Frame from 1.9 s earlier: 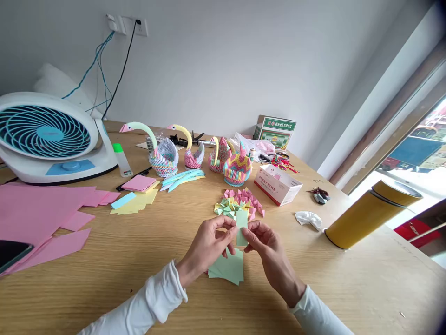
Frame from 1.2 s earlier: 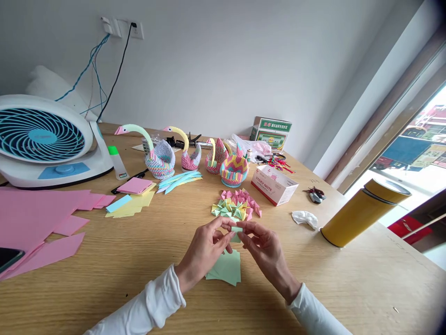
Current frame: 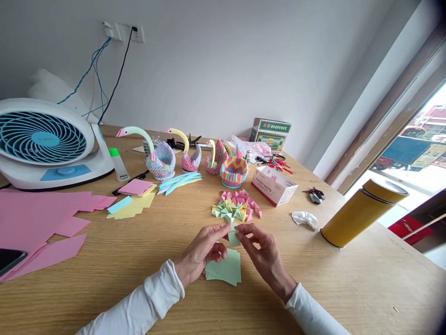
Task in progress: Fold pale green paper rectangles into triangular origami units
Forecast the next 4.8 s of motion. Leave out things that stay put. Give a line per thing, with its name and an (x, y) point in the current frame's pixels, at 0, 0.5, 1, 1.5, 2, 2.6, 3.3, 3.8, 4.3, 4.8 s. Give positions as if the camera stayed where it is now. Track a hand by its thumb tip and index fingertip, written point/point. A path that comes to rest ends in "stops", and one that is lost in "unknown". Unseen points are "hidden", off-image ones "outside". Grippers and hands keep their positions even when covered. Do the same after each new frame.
small pale green origami paper: (233, 235) (232, 226) (233, 225) (234, 225) (235, 223) (237, 223) (237, 235) (237, 237) stops
left hand: (233, 226)/(233, 235) (234, 228)/(231, 232) (238, 229)/(238, 241) (241, 238)/(237, 235) (241, 235)/(239, 236) (238, 231)/(238, 234) (241, 234)/(240, 237) (238, 232)/(238, 238) (238, 235)/(237, 241) (237, 236)/(236, 237)
right hand: (238, 236)/(235, 233) (244, 237)/(236, 236) (242, 232)/(243, 233) (243, 231)/(244, 233) (243, 230)/(244, 237) (242, 232)/(242, 239) (246, 233)/(244, 231) (245, 237)/(241, 241) (245, 231)/(239, 237) (242, 234)/(241, 240)

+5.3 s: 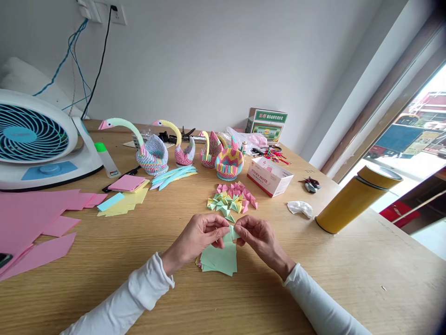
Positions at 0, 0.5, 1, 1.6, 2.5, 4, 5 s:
small pale green origami paper: (231, 234) (232, 235) (233, 231) (234, 222) (235, 221) (233, 230) (234, 233)
left hand: (231, 230)/(231, 231) (232, 230)/(231, 231) (229, 225)/(230, 224) (231, 222)/(230, 219) (233, 229)/(232, 220) (232, 231)/(229, 235) (235, 235)/(231, 242)
right hand: (236, 227)/(236, 234) (237, 228)/(233, 236) (237, 226)/(232, 231) (233, 229)/(230, 230) (237, 225)/(236, 234) (232, 233)/(236, 241) (234, 236)/(238, 246)

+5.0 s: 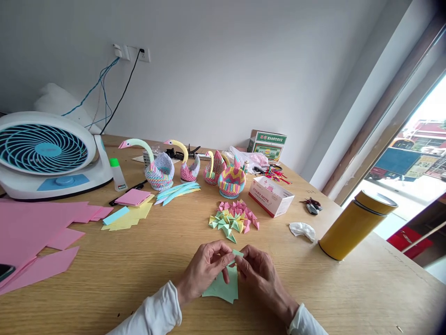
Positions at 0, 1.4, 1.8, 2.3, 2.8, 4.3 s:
small pale green origami paper: (237, 254) (233, 242) (234, 250) (236, 253) (235, 255) (239, 267)
left hand: (238, 256)/(233, 264) (231, 245)/(228, 242) (232, 248)/(232, 245) (235, 252)/(240, 256) (237, 252)/(239, 254) (240, 259)/(241, 268)
right hand: (237, 257)/(240, 269) (239, 251)/(243, 248) (243, 258)/(240, 242) (239, 254)/(240, 259) (239, 253)/(238, 253) (240, 254)/(239, 259)

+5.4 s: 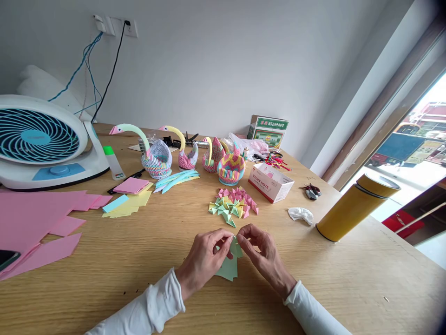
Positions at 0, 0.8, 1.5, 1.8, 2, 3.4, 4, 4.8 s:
small pale green origami paper: (236, 247) (233, 247) (233, 244) (233, 239) (232, 236) (229, 226) stops
left hand: (234, 240)/(236, 245) (233, 238)/(233, 245) (235, 237)/(234, 243) (235, 232)/(234, 237) (235, 228)/(234, 236) (227, 222)/(229, 223) (228, 224)/(230, 225) (229, 227)/(229, 229)
right hand: (239, 236)/(239, 244) (237, 239)/(236, 247) (238, 237)/(237, 242) (238, 233)/(235, 236) (238, 231)/(233, 234) (235, 228)/(233, 227) (232, 229)/(230, 232) (231, 229)/(231, 233)

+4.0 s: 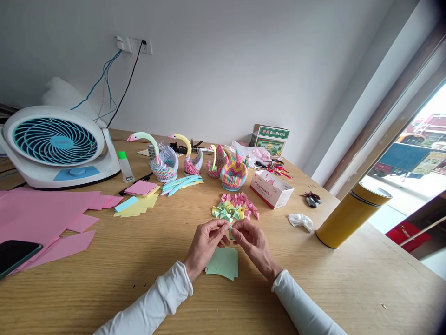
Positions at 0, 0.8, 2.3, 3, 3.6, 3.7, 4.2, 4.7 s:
left hand: (230, 225)/(233, 227) (232, 229)/(231, 231) (226, 223)/(225, 227) (232, 227)/(229, 229) (235, 231)/(234, 234) (235, 231)/(235, 233) (234, 231)/(235, 234) (236, 233)/(235, 239)
right hand: (234, 231)/(233, 234) (233, 231)/(234, 235) (235, 229)/(233, 223) (235, 228)/(235, 223) (240, 224)/(235, 232) (240, 225)/(235, 232) (238, 229)/(234, 233) (235, 230)/(232, 235)

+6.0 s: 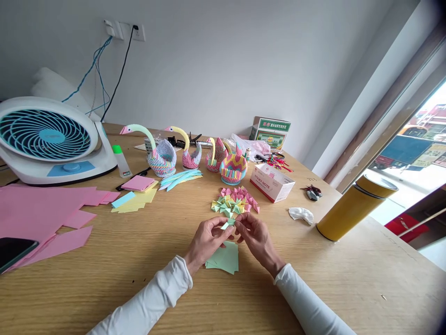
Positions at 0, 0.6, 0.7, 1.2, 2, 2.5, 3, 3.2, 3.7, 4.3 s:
small pale green origami paper: (229, 223) (228, 224) (228, 224) (230, 226) (232, 229) (230, 232) (230, 230) (230, 231) (230, 228) (231, 234)

